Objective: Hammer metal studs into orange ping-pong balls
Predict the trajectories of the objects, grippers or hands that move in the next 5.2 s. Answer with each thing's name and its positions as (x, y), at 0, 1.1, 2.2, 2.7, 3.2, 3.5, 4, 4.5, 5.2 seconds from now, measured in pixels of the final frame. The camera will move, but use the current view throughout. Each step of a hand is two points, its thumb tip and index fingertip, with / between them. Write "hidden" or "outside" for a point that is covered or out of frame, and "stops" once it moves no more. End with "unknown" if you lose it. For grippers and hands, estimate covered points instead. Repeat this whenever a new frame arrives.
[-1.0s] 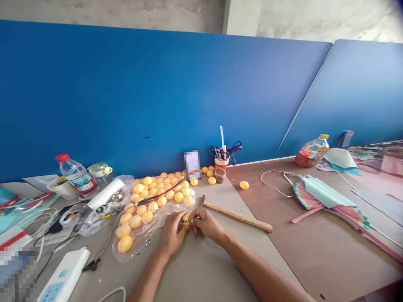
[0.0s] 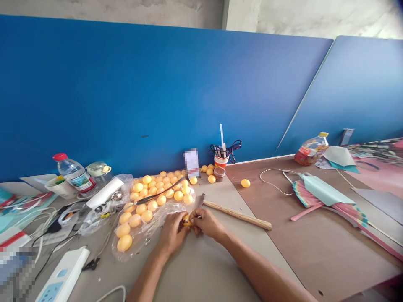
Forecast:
orange ping-pong ball with metal studs: (186, 219) (187, 219) (188, 220) (188, 220) (187, 219) (187, 219) (188, 219) (181, 211) (179, 210)
left hand: (186, 225)/(189, 215) (186, 225)/(190, 216) (187, 226)/(191, 218) (187, 226)/(191, 218) (187, 225)/(191, 218) (187, 224)/(191, 219) (186, 225)/(191, 219) (182, 215)/(180, 208) (180, 213)/(178, 206)
right hand: (194, 222)/(190, 222) (195, 223)/(192, 222) (196, 224)/(194, 225) (195, 223)/(193, 225) (195, 223)/(193, 223) (194, 222)/(192, 221) (193, 222)/(192, 221) (193, 220)/(192, 221) (184, 244)/(182, 247)

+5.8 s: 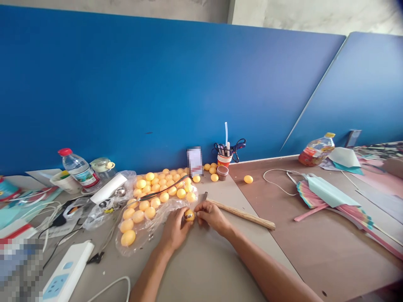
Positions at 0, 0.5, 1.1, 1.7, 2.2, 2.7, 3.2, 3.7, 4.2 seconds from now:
right hand: (197, 214)/(195, 212) (197, 217)/(197, 216) (197, 218)/(197, 216) (199, 219)/(196, 218) (198, 221)/(195, 221) stops

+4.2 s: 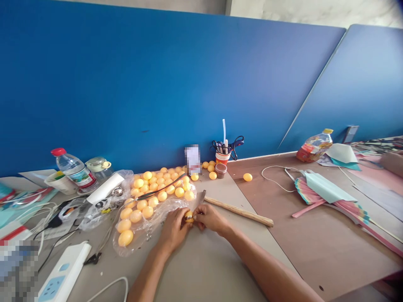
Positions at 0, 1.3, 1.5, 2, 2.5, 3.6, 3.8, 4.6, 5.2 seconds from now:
wooden-handled hammer: (234, 210) (234, 210) (234, 210) (234, 210) (234, 210) (225, 210) (220, 215) (219, 218) (218, 224)
orange ping-pong ball with metal studs: (189, 216) (189, 216) (188, 216) (187, 215) (180, 207) (183, 211) stops
left hand: (188, 222)/(191, 213) (187, 221)/(192, 215) (188, 221)/(192, 215) (188, 220)/(189, 212) (181, 210)/(179, 203) (181, 216)/(184, 205) (181, 216)/(183, 206) (182, 216)/(184, 210) (182, 218)/(185, 210)
right hand: (196, 219)/(194, 220) (198, 219)/(195, 219) (198, 220)/(196, 218) (195, 216)/(194, 216) (184, 242)/(179, 240) (206, 199)/(201, 199) (202, 206)/(195, 207) (198, 208)/(196, 210) (196, 212)/(195, 215)

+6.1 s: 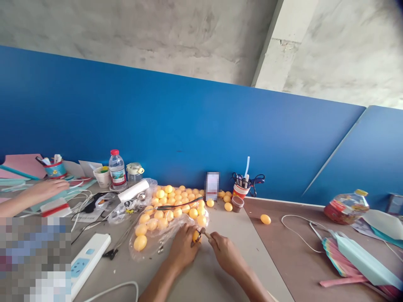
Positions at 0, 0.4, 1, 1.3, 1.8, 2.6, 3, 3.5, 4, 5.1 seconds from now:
wooden-handled hammer: (232, 261) (230, 262) (227, 256) (226, 258) (229, 252) (227, 252) (232, 250) (254, 257) stops
small metal stud: (192, 258) (192, 258) (192, 258) (192, 258) (192, 258) (192, 258) (192, 258) (192, 258) hidden (207, 239)
left hand: (195, 243)/(200, 231) (193, 243)/(197, 232) (192, 243)/(197, 225) (191, 243)/(195, 222) (190, 239)/(197, 225) (191, 240)/(197, 227) (190, 239)/(196, 227) (192, 236)/(196, 226) (189, 238)/(194, 225) (192, 239)/(199, 225)
right hand: (212, 238)/(211, 246) (211, 238)/(212, 248) (212, 236)/(216, 249) (212, 237)/(215, 250) (216, 234)/(213, 243) (212, 233)/(210, 242) (216, 231)/(218, 240) (228, 231)/(227, 232) (196, 260)/(194, 264) (208, 237)/(209, 239)

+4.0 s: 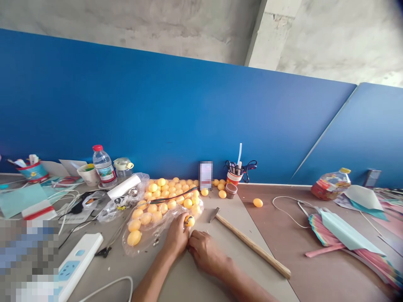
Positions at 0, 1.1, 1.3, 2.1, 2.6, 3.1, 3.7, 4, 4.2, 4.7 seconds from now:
orange ping-pong ball with metal studs: (190, 221) (190, 223) (190, 222) (193, 226) stops
left hand: (185, 227)/(189, 215) (188, 228)/(194, 215) (188, 228)/(193, 216) (191, 230)/(195, 220) (191, 231)/(195, 220) (191, 232)/(196, 222) (192, 233)/(197, 223) (192, 233)/(197, 224) stops
right hand: (192, 248)/(190, 252) (202, 225)/(203, 227) (201, 227)/(200, 226) stops

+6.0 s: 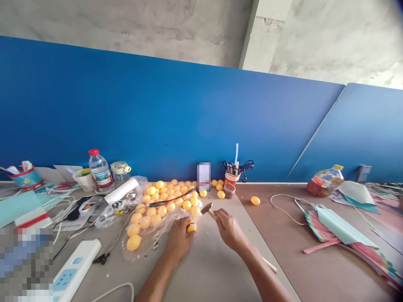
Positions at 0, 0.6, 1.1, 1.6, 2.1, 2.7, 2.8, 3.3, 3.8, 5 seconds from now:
wooden-handled hammer: (237, 237) (230, 241) (230, 242) (240, 238) (242, 237) stops
left hand: (189, 230)/(192, 222) (190, 231)/(192, 222) (190, 231)/(192, 222) (189, 232)/(193, 224) (188, 232)/(192, 221) (184, 224)/(181, 218) (180, 232)/(176, 225) (155, 252)/(149, 237) (180, 243)/(174, 227) (164, 221)/(164, 212)
right hand: (216, 215)/(211, 220) (207, 223)/(204, 227) (206, 225)/(202, 228) (218, 214)/(215, 213) (221, 216)/(218, 214) (214, 212)/(209, 212) (214, 212)/(210, 212) (213, 213)/(209, 213) stops

